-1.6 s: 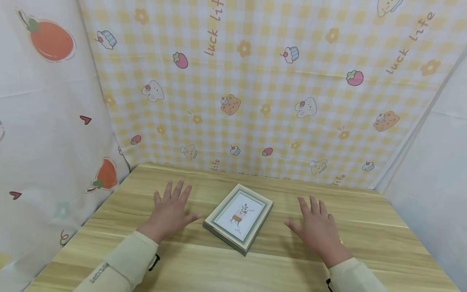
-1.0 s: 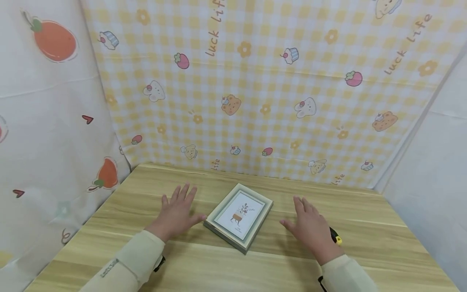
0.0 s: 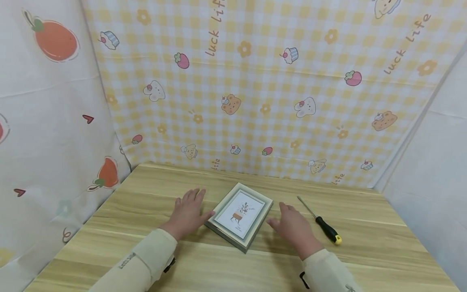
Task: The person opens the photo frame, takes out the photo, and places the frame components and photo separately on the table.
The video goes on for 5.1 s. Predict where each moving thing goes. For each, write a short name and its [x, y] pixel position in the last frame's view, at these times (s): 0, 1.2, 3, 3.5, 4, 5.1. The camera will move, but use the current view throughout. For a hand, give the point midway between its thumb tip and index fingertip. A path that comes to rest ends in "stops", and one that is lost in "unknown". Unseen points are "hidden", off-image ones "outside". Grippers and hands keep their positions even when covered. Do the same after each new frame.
left hand: [206, 202] [210, 204] [211, 216] [213, 219] unknown
right hand: [274, 213] [264, 220] [260, 224] [262, 222] [264, 223] [263, 227]

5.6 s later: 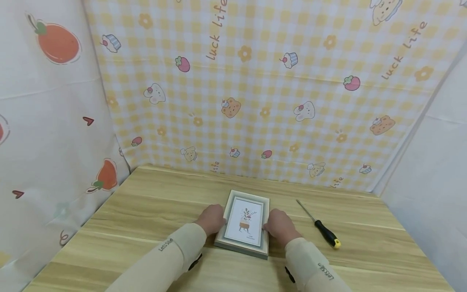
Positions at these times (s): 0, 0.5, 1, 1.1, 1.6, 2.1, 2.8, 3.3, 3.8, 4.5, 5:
photo frame with pale border: [244, 222] [246, 224] [246, 224] [246, 224] [248, 224] [249, 225] [251, 226] stops
left hand: [220, 224] [222, 226] [221, 224] [221, 223] [223, 225] [224, 225] [227, 227] stops
right hand: [265, 230] [267, 229] [266, 231] [266, 233] [268, 234] [269, 234] [274, 235] stops

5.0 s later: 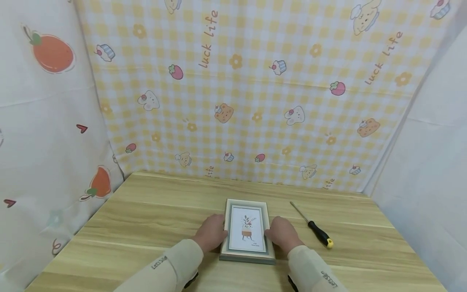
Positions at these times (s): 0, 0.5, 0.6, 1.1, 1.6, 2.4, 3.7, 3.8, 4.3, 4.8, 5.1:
photo frame with pale border: [247, 230] [247, 229] [247, 229] [247, 228] [246, 225] [249, 225] [254, 223] stops
left hand: [222, 233] [222, 234] [222, 234] [222, 234] [221, 237] [226, 240] [235, 242] [235, 243] [239, 243] [245, 245] [245, 245]
right hand: [269, 235] [269, 233] [270, 233] [267, 232] [262, 225] [264, 219] [263, 216] [263, 217] [263, 215] [259, 214] [257, 214]

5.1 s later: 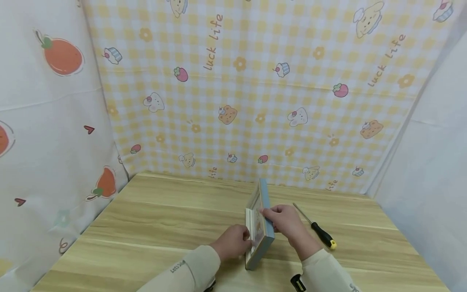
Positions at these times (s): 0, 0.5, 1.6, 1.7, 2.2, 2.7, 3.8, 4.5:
photo frame with pale border: [260, 224] [259, 225] [253, 225] [252, 225] [251, 225] [249, 225] stops
left hand: [248, 244] [255, 230] [251, 212] [250, 213] [250, 213] [248, 214] [235, 207] [234, 211]
right hand: [261, 215] [261, 214] [256, 216] [255, 217] [257, 228] [252, 235] [252, 236] [257, 237]

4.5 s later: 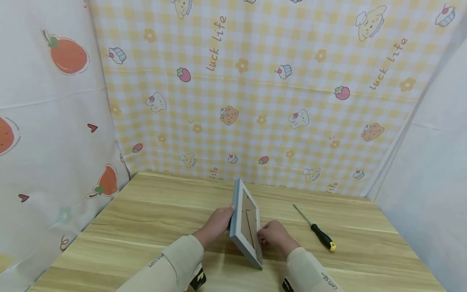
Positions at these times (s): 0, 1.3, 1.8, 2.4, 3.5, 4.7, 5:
photo frame with pale border: [247, 224] [253, 229] [254, 231] [252, 232] [252, 235] stops
left hand: [234, 211] [233, 220] [231, 227] [227, 231] [224, 237] stops
right hand: [257, 237] [269, 240] stops

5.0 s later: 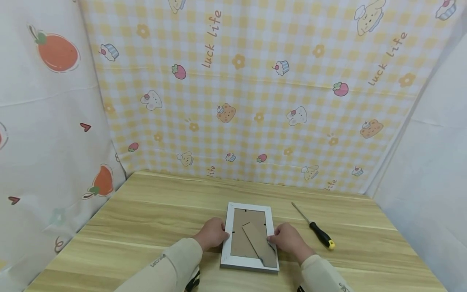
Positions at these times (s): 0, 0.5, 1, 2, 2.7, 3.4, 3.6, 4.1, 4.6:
left hand: [223, 238] [223, 237] [223, 238] [224, 230] [229, 226] [237, 232] [239, 234] [241, 237] [242, 238]
right hand: [269, 242] [270, 243] [269, 242] [270, 230] [279, 221] [288, 221] [290, 221] [296, 223] [301, 224]

